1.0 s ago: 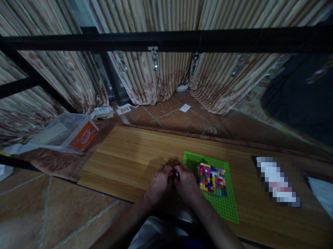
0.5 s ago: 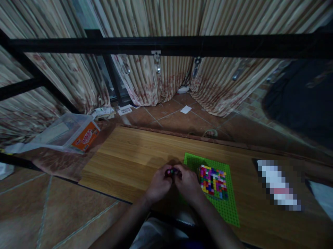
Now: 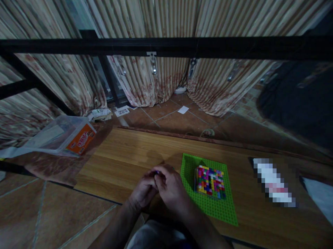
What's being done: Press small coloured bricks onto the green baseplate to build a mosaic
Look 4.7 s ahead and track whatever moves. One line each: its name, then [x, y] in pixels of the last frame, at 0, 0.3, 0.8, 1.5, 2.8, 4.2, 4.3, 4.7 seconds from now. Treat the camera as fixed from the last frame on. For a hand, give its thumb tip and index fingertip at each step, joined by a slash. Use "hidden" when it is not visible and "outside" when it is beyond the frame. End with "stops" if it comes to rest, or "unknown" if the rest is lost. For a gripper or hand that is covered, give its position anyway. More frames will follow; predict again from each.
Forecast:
handful of small coloured bricks: [156, 174] [154, 172] [147, 171] [154, 175] [175, 177] stops
small magenta brick: hidden [172, 169] [169, 168] [163, 168] [223, 171] [216, 172] stops
left hand: [159, 188]/[164, 173] [152, 186]/[156, 167] [148, 164]/[149, 166] [154, 168]/[158, 165] [180, 169]/[182, 170] stops
right hand: [158, 176]/[150, 172] [175, 171]/[169, 167] [174, 170]/[170, 172] [165, 170]/[161, 171] [226, 175]/[223, 173] [219, 177]/[217, 174] [220, 179]/[218, 175] [221, 177]/[220, 175]

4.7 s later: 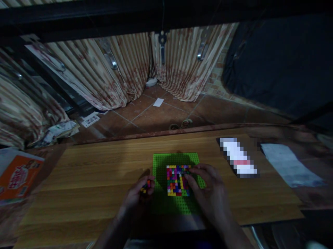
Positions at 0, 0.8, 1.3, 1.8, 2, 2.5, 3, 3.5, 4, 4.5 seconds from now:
handful of small coloured bricks: [146, 187] [146, 188] [147, 190] [145, 197] [155, 206] [177, 221] [176, 220] hidden hidden hidden
small pink brick: hidden hidden hidden hidden hidden hidden hidden [186, 209] [197, 175] [185, 169]
small orange brick: hidden hidden hidden hidden [159, 194] [185, 205] [185, 209] [181, 204] [178, 200] [166, 193]
left hand: [149, 178]/[152, 179] [150, 178]/[152, 179] [150, 178]/[152, 179] [147, 186]/[149, 182] [154, 191]/[161, 184] [176, 197]/[188, 191] [178, 198]/[187, 196] [188, 211]/[185, 219] [180, 202]/[179, 210] [166, 191]/[167, 201]
right hand: [188, 175]/[188, 172] [186, 171]/[186, 170] [185, 169]/[185, 162] [192, 173]/[194, 161] [197, 198]/[194, 189] [194, 218]/[186, 205] [192, 210]/[186, 206] [190, 214]/[185, 212] [198, 179]/[194, 175] [188, 170]/[186, 168]

